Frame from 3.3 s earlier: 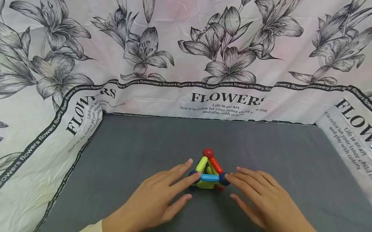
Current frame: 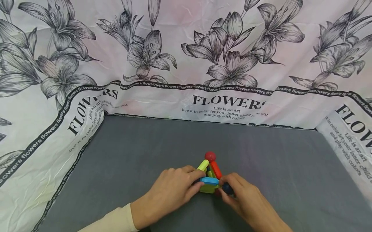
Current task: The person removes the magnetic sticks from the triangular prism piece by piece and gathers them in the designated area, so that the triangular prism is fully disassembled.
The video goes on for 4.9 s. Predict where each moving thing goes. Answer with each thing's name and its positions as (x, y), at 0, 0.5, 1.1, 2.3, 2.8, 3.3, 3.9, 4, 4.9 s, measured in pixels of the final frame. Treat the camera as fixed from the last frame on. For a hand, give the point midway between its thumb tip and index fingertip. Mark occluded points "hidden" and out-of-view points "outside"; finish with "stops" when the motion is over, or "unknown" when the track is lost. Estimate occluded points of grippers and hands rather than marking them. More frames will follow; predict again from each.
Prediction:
dark blue magnetic ball: (228, 188) (234, 187) (252, 164) (256, 131) stops
right hand: (222, 188) (228, 183) (244, 163) (255, 132) (254, 128) (256, 130) (237, 172) (234, 180) (221, 191)

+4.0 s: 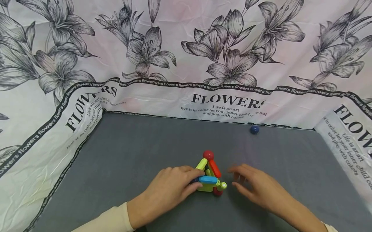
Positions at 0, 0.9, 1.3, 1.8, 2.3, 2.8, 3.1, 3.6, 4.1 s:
short lime green magnetic stick: (223, 186) (222, 190) (223, 191) (231, 182) (239, 171) (239, 169) (239, 161) (244, 145) (245, 127)
right hand: (232, 178) (220, 189) (221, 191) (227, 183) (236, 173) (235, 166) (239, 159) (246, 148) (246, 129)

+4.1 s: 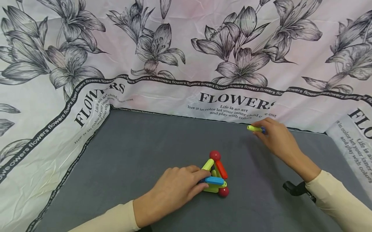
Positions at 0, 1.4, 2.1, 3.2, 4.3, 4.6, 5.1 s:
short lime green magnetic stick: (254, 128) (244, 127) stops
light blue magnetic stick: (214, 180) (214, 180) (214, 180) (209, 181) (212, 180) (227, 158) (244, 144)
left hand: (211, 181) (212, 180) (212, 180) (203, 183) stops
right hand: (255, 130) (245, 127) (238, 144) (208, 182) (210, 178) (225, 160) (242, 144)

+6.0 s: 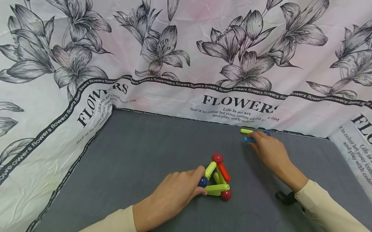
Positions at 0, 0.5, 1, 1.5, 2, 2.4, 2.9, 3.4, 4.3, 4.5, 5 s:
red magnetic stick: (224, 172) (224, 172) (224, 172) (224, 172) (224, 172) (224, 172) (222, 170) (222, 170) (229, 170) (231, 171) (240, 155)
right hand: (250, 141) (249, 138) (248, 136) (250, 137) (245, 142) (228, 165) (224, 170) (225, 170) (226, 167) (228, 167) (240, 156)

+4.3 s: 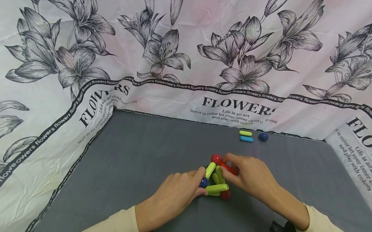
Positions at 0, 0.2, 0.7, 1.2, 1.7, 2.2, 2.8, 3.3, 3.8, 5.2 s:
red magnetic stick: (228, 168) (231, 170) (239, 155) (244, 148) (246, 145) (245, 145) (245, 144) (247, 144) stops
long lime green magnetic stick: (216, 188) (216, 188) (216, 188) (216, 188) (216, 188) (216, 188) (216, 188) (216, 188) (216, 188) (211, 197)
right hand: (226, 167) (227, 167) (239, 157) (247, 150) (250, 147) (249, 146) (249, 145) (244, 149) (227, 175) (209, 197)

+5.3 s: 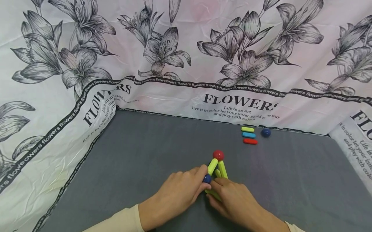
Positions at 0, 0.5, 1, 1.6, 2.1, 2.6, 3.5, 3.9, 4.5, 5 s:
long lime green magnetic stick: (213, 193) (217, 195) (232, 196) (255, 175) (277, 158) (278, 141) (278, 134) (275, 134) (275, 133) (283, 133)
right hand: (212, 194) (214, 195) (223, 192) (250, 174) (273, 158) (280, 142) (281, 135) (279, 135) (278, 134) (257, 142)

